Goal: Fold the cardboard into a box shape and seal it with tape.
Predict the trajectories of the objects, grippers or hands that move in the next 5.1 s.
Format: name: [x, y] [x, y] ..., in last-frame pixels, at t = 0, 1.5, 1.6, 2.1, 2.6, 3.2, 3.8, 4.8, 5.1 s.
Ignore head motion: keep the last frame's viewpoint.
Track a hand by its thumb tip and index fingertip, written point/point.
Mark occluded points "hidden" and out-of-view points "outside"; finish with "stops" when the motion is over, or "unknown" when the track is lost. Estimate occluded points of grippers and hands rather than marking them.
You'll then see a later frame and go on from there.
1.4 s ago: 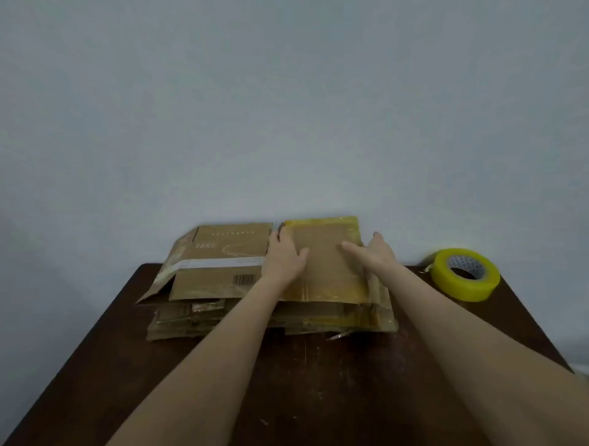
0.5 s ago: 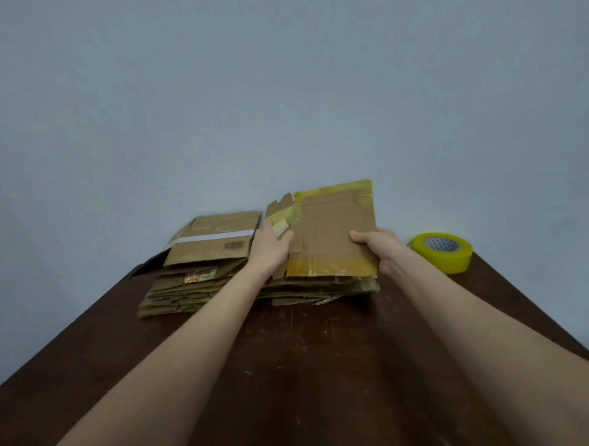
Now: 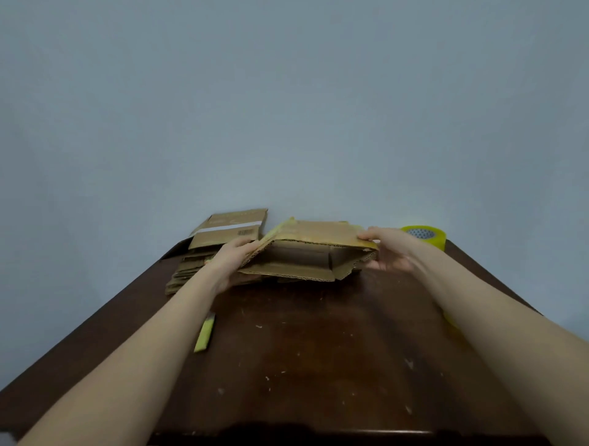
cardboard box with shipping label and yellow tape: [311, 250] [297, 274] [297, 273] [297, 275] [299, 276] [301, 282] [302, 284] [305, 286] [302, 281]
thin yellow tape roll: [450, 320] [450, 320] [450, 320] [450, 320] [450, 320] [450, 320] [450, 320] [390, 258] [293, 216]
left hand: [261, 243]/[260, 242] [272, 267]/[265, 250] [267, 260]/[266, 251] [263, 259]/[270, 253] [285, 247]/[279, 211] [292, 250]/[290, 234] [300, 253]/[299, 235] [311, 261]/[306, 241] [278, 227]/[291, 232]
right hand: [356, 239]/[357, 234] [327, 259]/[338, 221] [328, 257]/[338, 220] [317, 256]/[315, 252] [323, 249]/[344, 215] [304, 258]/[304, 236] [305, 255]/[307, 241] [390, 247]/[386, 235] [308, 194]/[294, 195]

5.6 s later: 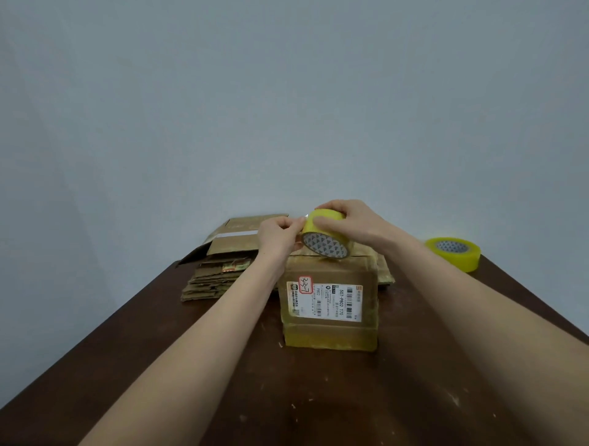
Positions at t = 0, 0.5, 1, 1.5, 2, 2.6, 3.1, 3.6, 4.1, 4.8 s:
cardboard box with shipping label and yellow tape: [329, 298] [329, 298] [329, 298] [328, 299] [331, 302] [334, 298] [325, 298] [320, 297] [318, 297] [314, 297]
thin yellow tape roll: [327, 234] [333, 232] [331, 238] [328, 241] [355, 241] [398, 245] [415, 261] [405, 294] [388, 295] [385, 300]
yellow utility knife: [227, 340] [227, 340] [227, 340] [227, 340] [227, 340] [227, 340] [227, 340] [227, 340] [227, 340] [289, 299]
left hand: [303, 218]/[304, 229] [280, 221]/[284, 234] [270, 252]/[275, 263] [277, 245]/[272, 233] [329, 278]/[315, 246] [380, 284]/[339, 248] [373, 280]/[351, 243] [362, 277]/[359, 248] [331, 273]/[325, 251] [226, 342]/[224, 340]
right hand: [314, 218]/[314, 209] [323, 214]/[326, 202] [317, 221]/[330, 212] [310, 223]/[322, 212] [336, 220]/[342, 210] [391, 211]/[392, 216] [402, 233]/[401, 234] [390, 273]/[392, 264] [375, 271]/[384, 252] [373, 273]/[382, 260]

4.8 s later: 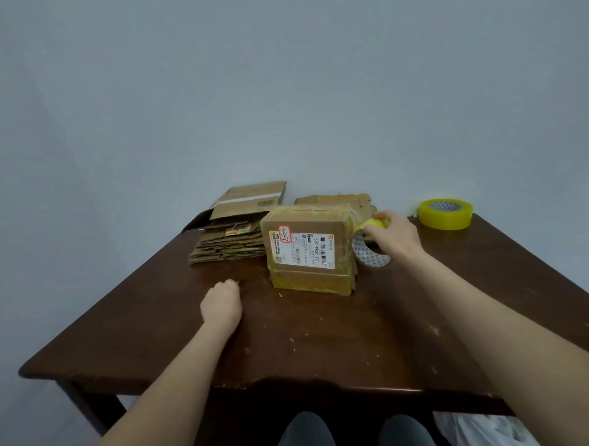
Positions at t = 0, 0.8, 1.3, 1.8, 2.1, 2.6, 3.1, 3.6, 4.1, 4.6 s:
thin yellow tape roll: [372, 244] [391, 240] [405, 249] [400, 258] [405, 256] [405, 256] [405, 256] [400, 254] [434, 256] [461, 253]
yellow utility knife: [287, 251] [357, 200] [354, 202] [351, 200] [371, 205] [366, 217] [369, 224] [370, 228] [394, 245] hidden
left hand: [232, 293]/[230, 292] [359, 201]/[348, 207] [356, 204]/[346, 213] [352, 202]/[344, 215] [370, 205]/[367, 216] [366, 219]/[364, 206] [368, 224]/[363, 219] [364, 226]/[365, 220] [388, 252]/[384, 247] [453, 234]/[450, 217]
right hand: [363, 223]/[373, 213] [382, 223]/[389, 231] [385, 231]/[390, 235] [383, 239]/[383, 229] [389, 228]/[386, 230] [390, 224]/[388, 228] [392, 224]/[389, 229] [395, 227]/[389, 231] [429, 224]/[425, 229] [458, 226]/[456, 231]

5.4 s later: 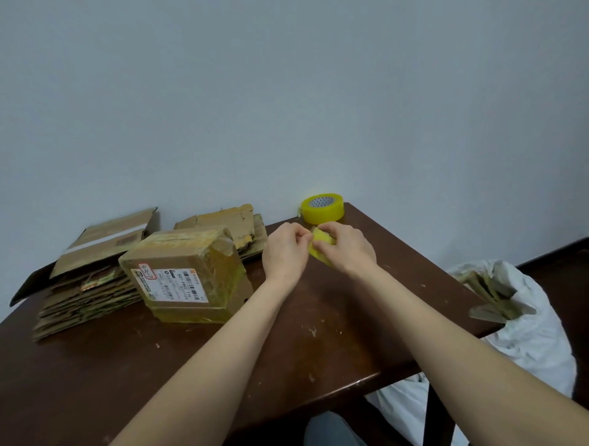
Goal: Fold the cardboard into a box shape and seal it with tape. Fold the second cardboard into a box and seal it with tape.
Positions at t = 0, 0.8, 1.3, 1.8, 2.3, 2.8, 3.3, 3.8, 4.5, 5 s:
cardboard box with shipping label and yellow tape: [184, 276] [187, 278] [189, 280] [112, 284] outside outside outside stops
printed cardboard box with white stripe: [101, 242] [101, 242] [101, 242] [101, 242] [101, 242] [101, 242] [103, 240] [116, 206] [147, 303] [140, 304]
thin yellow tape roll: [325, 246] [324, 287] stops
left hand: [304, 232]/[307, 235] [148, 234]/[145, 240] [140, 240]/[139, 266] [12, 272]/[37, 292] outside outside [72, 258]/[68, 244] [22, 234]/outside [26, 301]/[59, 284] [64, 307]/[35, 264]
right hand: [316, 239]/[316, 226] [174, 243]/[201, 216] [203, 234]/[220, 236] [111, 255]/[148, 232] outside [7, 347]/[2, 328] [128, 230]/[146, 245] [168, 219]/[164, 214] [173, 319]/[192, 252] [174, 287]/[178, 236]

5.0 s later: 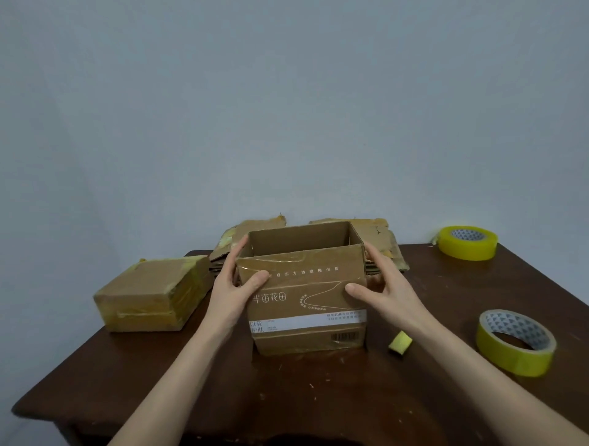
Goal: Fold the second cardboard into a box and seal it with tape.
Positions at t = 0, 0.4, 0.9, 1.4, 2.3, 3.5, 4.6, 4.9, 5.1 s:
printed cardboard box with white stripe: [305, 289] [304, 288] [305, 291] [305, 291] [307, 301] [314, 303] [335, 304] stops
thin yellow tape roll: [515, 341] [515, 341] [515, 341] [515, 341] [515, 341] [515, 341] [446, 298] [366, 234] [344, 239]
left hand: [271, 274]/[251, 233] [266, 277]/[255, 266] [259, 277]/[248, 283] [275, 265]/[259, 244] [287, 271]/[289, 251] [321, 271]/[318, 246] [335, 257]/[339, 248] [319, 221]/[328, 234] [321, 223]/[325, 230]
right hand: [345, 284]/[363, 238] [352, 266]/[351, 226] [341, 274]/[337, 236] [347, 264]/[340, 259] [313, 298]/[311, 247] [320, 284]/[323, 248] [438, 276]/[435, 278] [350, 210]/[349, 215] [319, 214]/[329, 230]

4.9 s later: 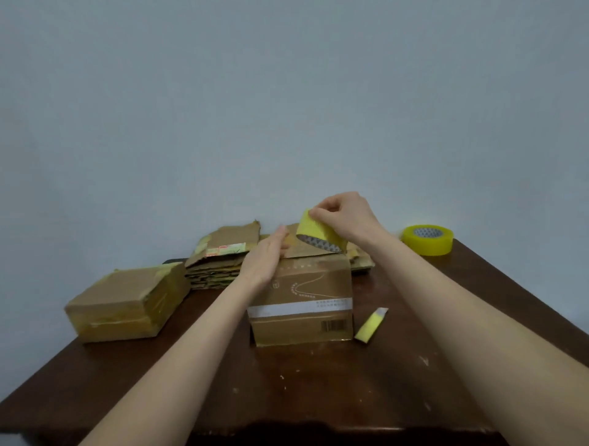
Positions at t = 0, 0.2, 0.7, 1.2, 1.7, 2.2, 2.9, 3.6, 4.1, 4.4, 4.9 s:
printed cardboard box with white stripe: [300, 294] [299, 294] [299, 294] [299, 294] [299, 294] [295, 295] [315, 295] [318, 291] [272, 305] stops
thin yellow tape roll: [321, 232] [301, 236] [289, 230] [291, 237] [303, 239] [300, 243] [345, 241] [343, 238] [291, 265] [321, 265] [343, 294]
left hand: [283, 223]/[294, 235] [285, 224]/[290, 231] [260, 229]/[262, 234] [244, 236]/[246, 241] [220, 259]/[224, 264] [250, 244]/[239, 230] [308, 301]/[296, 257] [341, 302]/[321, 255] [296, 319]/[283, 273] [291, 319]/[283, 272] [331, 311]/[316, 270]
right hand: [309, 211]/[310, 216] [283, 216]/[292, 230] [288, 243]/[295, 218] [275, 225]/[288, 213] [282, 229]/[289, 217] [276, 232]/[283, 219] [331, 222]/[330, 212] [343, 223]/[350, 233] [293, 260]/[300, 242] [311, 251]/[313, 237] [331, 281]/[329, 265]

